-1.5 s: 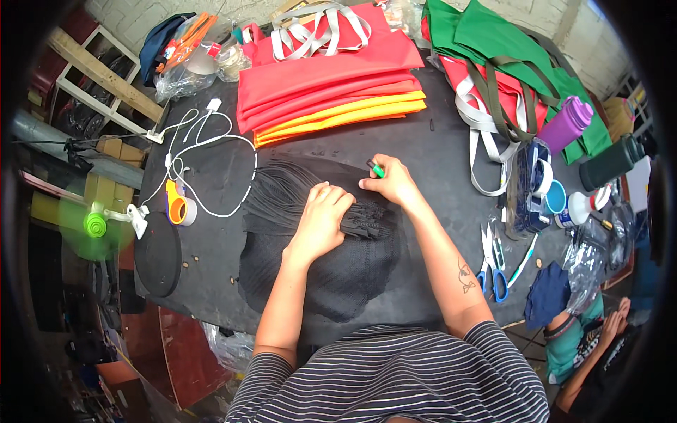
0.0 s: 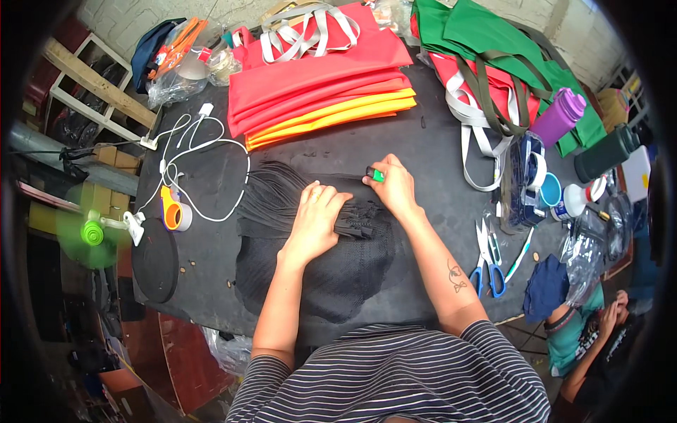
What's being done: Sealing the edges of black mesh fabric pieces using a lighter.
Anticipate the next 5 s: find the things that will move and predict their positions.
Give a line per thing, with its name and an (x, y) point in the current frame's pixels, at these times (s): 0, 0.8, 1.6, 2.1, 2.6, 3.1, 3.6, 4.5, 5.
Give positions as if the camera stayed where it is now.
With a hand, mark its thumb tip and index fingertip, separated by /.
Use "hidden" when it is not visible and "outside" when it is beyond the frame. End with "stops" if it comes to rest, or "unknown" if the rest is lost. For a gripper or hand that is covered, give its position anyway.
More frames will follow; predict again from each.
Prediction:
green lighter: (376, 174) (379, 189) (381, 192) (385, 176) (381, 197) (382, 181) (389, 187) (437, 201) (462, 209)
stack of black mesh pieces: (312, 239) (311, 240) (311, 241) (310, 241) (310, 241) (310, 242) (319, 233) (339, 214) (346, 228)
left hand: (330, 221)/(345, 199) (333, 221)/(346, 202) (334, 224)/(344, 207) (332, 221)/(344, 207) (336, 220)/(350, 200) (329, 226)/(343, 211) (337, 209)/(357, 159) (202, 188)/(220, 167) (212, 204)/(203, 188)
right hand: (368, 178)/(372, 172) (370, 191)/(372, 179) (359, 203)/(361, 199) (375, 180)/(382, 172) (362, 206)/(364, 200) (372, 192)/(382, 179) (372, 189)/(371, 186) (470, 179)/(423, 181) (443, 204)/(451, 206)

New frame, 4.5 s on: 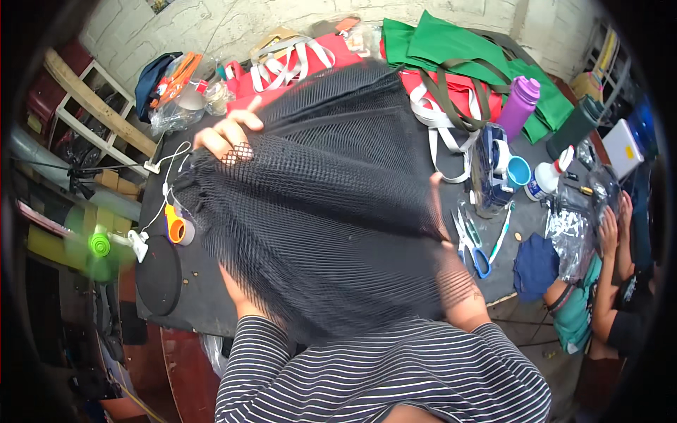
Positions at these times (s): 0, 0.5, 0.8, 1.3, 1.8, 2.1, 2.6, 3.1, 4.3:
green lighter: (412, 196) (437, 200) (363, 220) (373, 219) (345, 203) (325, 184) (295, 205) (354, 161) (379, 203)
stack of black mesh pieces: (323, 206) (334, 229) (327, 231) (326, 229) (325, 237) (327, 235) (329, 234) (307, 235) (300, 249)
left hand: (213, 174)/(226, 161) (213, 216)/(204, 202) (238, 248)/(233, 243) (305, 248)/(292, 256) (354, 290)/(349, 280) (292, 264)/(283, 257) (300, 239)/(240, 228) (252, 221)/(224, 209) (344, 214)/(336, 204)
right hand: (437, 170)/(399, 181) (418, 197)/(426, 200) (353, 235)/(363, 223) (357, 226)/(358, 222) (344, 217)/(338, 198) (325, 206)/(312, 175) (292, 219)/(287, 204) (336, 166)/(345, 154) (366, 207)/(374, 191)

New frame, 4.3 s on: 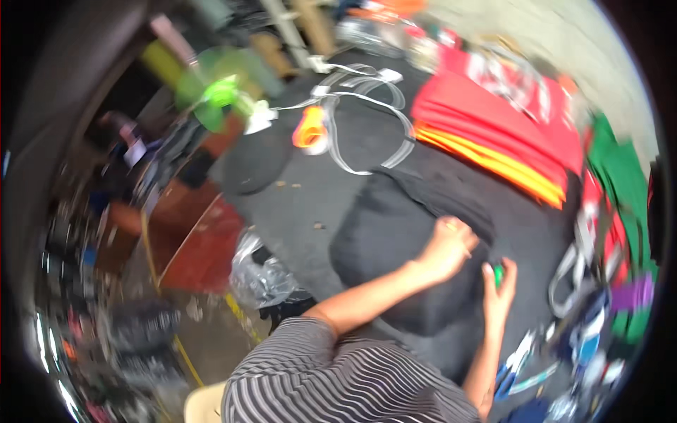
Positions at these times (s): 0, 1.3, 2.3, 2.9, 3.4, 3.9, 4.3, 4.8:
green lighter: (497, 274) (477, 257) (474, 257) (494, 260) (476, 259) (495, 269) (485, 281) (481, 274)
left hand: (467, 256)/(470, 243) (465, 242)/(472, 234) (462, 241)/(471, 232) (463, 240)/(473, 235) (462, 242)/(472, 227) (474, 254)/(468, 251) (467, 262)/(470, 251) (467, 260)/(475, 242)
right hand: (487, 268)/(501, 260) (470, 250)/(479, 248) (467, 251)/(477, 251) (493, 258)/(491, 262) (470, 253)/(479, 251) (492, 266)/(494, 270) (477, 273)/(487, 272) (474, 268)/(485, 267)

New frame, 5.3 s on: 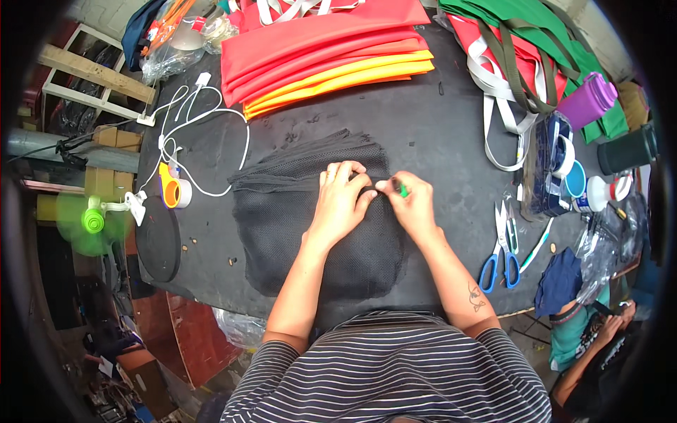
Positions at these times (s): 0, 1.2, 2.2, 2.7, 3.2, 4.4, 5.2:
green lighter: (401, 188) (400, 188) (397, 180) (398, 169) (397, 169) (405, 171) (398, 187)
left hand: (373, 195)/(367, 187) (367, 193)/(364, 177) (364, 159)/(361, 146) (369, 158)/(370, 153) (368, 160)/(370, 152) (369, 163)/(363, 157) (365, 162)/(363, 148)
right hand: (379, 186)/(389, 184) (383, 181)/(389, 183) (386, 174)/(389, 168) (384, 167)/(392, 161) (378, 165)/(388, 162) (391, 166)/(405, 159) (374, 181)/(385, 182)

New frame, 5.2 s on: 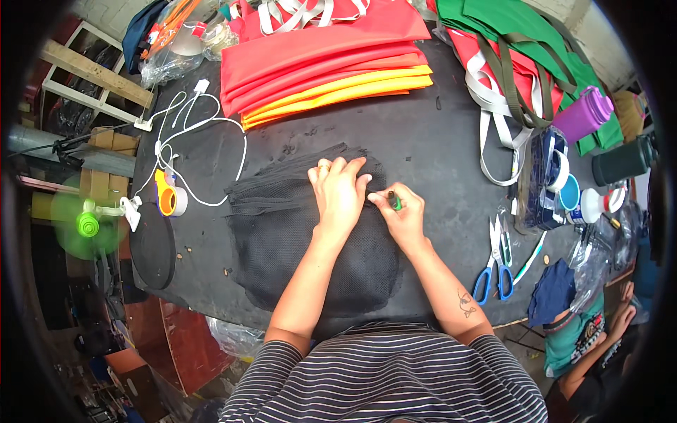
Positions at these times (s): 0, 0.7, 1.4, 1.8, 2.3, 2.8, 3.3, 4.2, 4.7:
green lighter: (395, 201) (395, 186) (392, 183) (390, 177) (390, 174) (389, 178) (387, 180) (392, 175) (394, 181)
left hand: (362, 176)/(360, 162) (363, 183)/(361, 167) (363, 177)/(359, 158) (361, 163)/(359, 153) (364, 166)/(362, 155) (365, 170)/(363, 157) (366, 170)/(364, 157) (349, 161)/(354, 153) (360, 171)/(361, 161)
right hand: (370, 195)/(381, 196) (379, 180)/(386, 177) (373, 178)/(390, 171) (372, 172)/(389, 167) (374, 171)/(389, 164) (375, 176)/(389, 166) (374, 178)/(388, 169) (379, 176)/(381, 166) (381, 186)/(380, 170)

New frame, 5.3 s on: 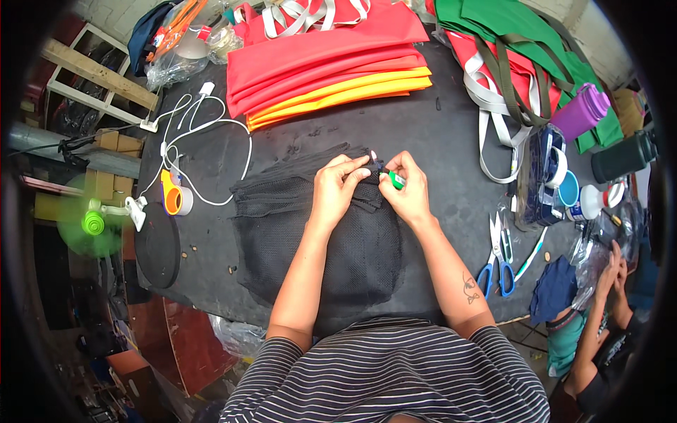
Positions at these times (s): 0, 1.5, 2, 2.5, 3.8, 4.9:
green lighter: (395, 180) (413, 172) (392, 175) (387, 174) (387, 179) (395, 181)
left hand: (367, 171)/(365, 156) (367, 167)/(359, 174) (350, 160)/(349, 147) (358, 169)/(356, 152) (357, 171)/(355, 155) (364, 165)/(365, 158)
right hand: (382, 179)/(393, 171) (392, 163)/(399, 175) (381, 174)/(381, 165) (372, 176)/(377, 168) (370, 174)/(384, 166) (377, 182)/(379, 168)

